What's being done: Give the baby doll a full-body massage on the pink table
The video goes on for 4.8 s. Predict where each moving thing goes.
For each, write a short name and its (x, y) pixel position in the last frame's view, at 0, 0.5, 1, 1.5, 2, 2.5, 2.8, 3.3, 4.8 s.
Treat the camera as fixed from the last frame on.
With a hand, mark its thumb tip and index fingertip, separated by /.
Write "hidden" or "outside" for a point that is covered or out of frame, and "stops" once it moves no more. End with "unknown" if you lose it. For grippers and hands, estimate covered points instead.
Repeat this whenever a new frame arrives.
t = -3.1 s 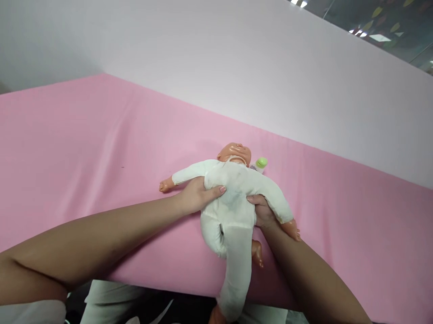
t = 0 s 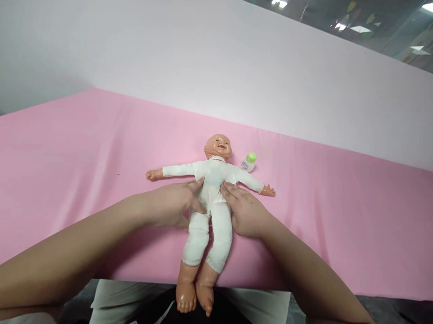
left hand: (188, 224)/(203, 216) (211, 144)/(209, 140) (218, 142)/(215, 135) (217, 141)/(216, 136) (214, 141)/(215, 135) (219, 141)/(216, 136) (215, 141)/(216, 136) (220, 143)/(217, 137) (214, 142)/(215, 138)
right hand: (231, 214)/(217, 188) (226, 161)/(227, 148) (226, 140)/(227, 136) (222, 141)/(227, 137) (226, 145)/(229, 138) (224, 141)/(228, 139) (228, 143)/(229, 139) (223, 142)/(228, 139) (228, 144)/(229, 138)

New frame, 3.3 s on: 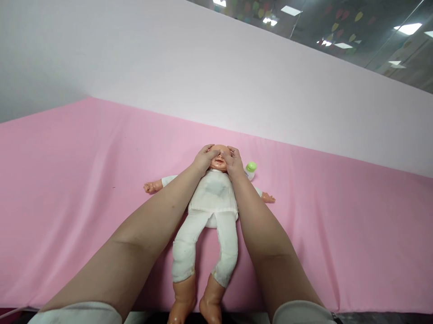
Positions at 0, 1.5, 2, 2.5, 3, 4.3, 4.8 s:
left hand: (220, 151)/(216, 145) (213, 151)/(214, 146) (220, 151)/(216, 147) (214, 153)/(215, 147) (219, 150)/(217, 148) (214, 152)/(215, 150) (220, 165)/(215, 152)
right hand: (222, 151)/(227, 147) (227, 153)/(228, 146) (223, 150)/(227, 147) (226, 153)/(228, 147) (225, 150)/(228, 148) (232, 155)/(229, 151) (218, 163)/(230, 152)

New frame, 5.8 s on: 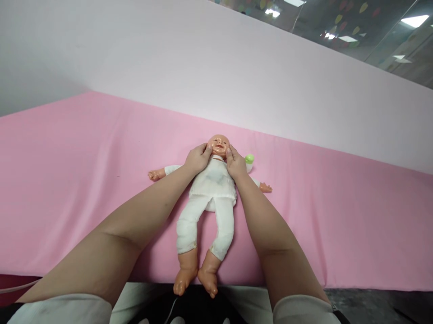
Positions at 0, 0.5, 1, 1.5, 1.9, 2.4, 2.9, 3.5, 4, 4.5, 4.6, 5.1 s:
left hand: (212, 146)/(214, 149) (217, 152)/(215, 149) (212, 147)/(213, 147) (218, 154)/(215, 149) (215, 150)/(214, 148) (217, 151)/(214, 149) (218, 155)/(214, 149) (215, 150)/(214, 149) (217, 154)/(214, 149) (212, 147)/(213, 148) (216, 151)/(214, 149) (216, 153)/(213, 148)
right hand: (227, 149)/(229, 144) (218, 153)/(227, 145) (226, 150)/(229, 144) (216, 154)/(228, 145) (222, 152)/(228, 145) (227, 152)/(231, 147) (217, 155)/(227, 147) (224, 153)/(229, 148) (220, 155)/(228, 147) (230, 152)/(228, 147) (225, 153)/(227, 148) (223, 154)/(228, 147)

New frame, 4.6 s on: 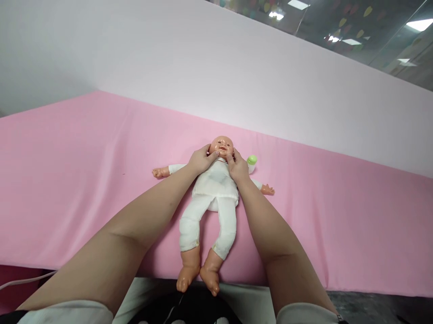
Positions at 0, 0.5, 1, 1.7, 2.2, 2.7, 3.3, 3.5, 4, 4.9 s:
left hand: (219, 151)/(217, 149) (219, 153)/(216, 148) (217, 149)/(217, 149) (218, 151)/(216, 149) (213, 143)/(215, 152) (238, 150)/(239, 151) (247, 152)/(247, 156) (234, 148)/(237, 154) (208, 129)/(226, 137) (195, 125)/(214, 133)
right hand: (228, 153)/(230, 148) (226, 154)/(231, 147) (228, 152)/(230, 148) (228, 154)/(231, 147) (228, 155)/(230, 149) (252, 166)/(251, 152) (249, 165)/(248, 152) (248, 164)/(250, 152) (198, 182)/(206, 150) (195, 192)/(203, 159)

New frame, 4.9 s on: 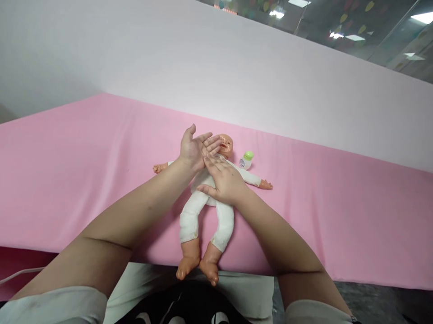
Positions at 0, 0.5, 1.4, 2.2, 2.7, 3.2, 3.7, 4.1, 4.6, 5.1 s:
left hand: (194, 124)/(212, 131) (209, 136)/(226, 142) (203, 129)/(219, 136) (207, 162)/(207, 163) (209, 167)/(210, 163) (209, 167)/(211, 163) (223, 221)/(238, 205) (211, 172)/(215, 161) (207, 163)/(211, 158) (209, 166)/(212, 159)
right hand: (194, 187)/(202, 156) (195, 185)/(206, 150) (200, 185)/(205, 155) (206, 214)/(197, 197) (210, 199)/(207, 175) (228, 174)/(225, 162) (236, 177)/(226, 164) (234, 177)/(225, 165) (232, 180)/(226, 165) (197, 227)/(189, 205)

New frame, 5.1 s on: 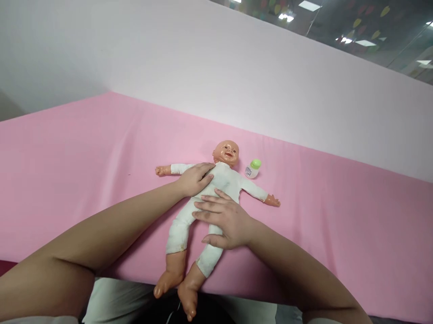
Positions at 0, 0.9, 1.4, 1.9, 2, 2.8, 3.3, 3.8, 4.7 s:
left hand: (213, 175)/(216, 166) (224, 225)/(237, 216) (219, 182)/(226, 175) (211, 171)/(215, 166) (211, 171)/(216, 166) (210, 171)/(215, 166) (222, 200)/(230, 190) (225, 197)/(235, 184) (208, 180)/(214, 168)
right hand: (200, 245)/(191, 218) (242, 186)/(233, 172) (241, 186)/(232, 172) (218, 204)/(210, 192) (206, 226)/(196, 209) (219, 190)/(216, 176) (241, 183)/(236, 173) (240, 184)/(234, 173) (201, 235)/(194, 203)

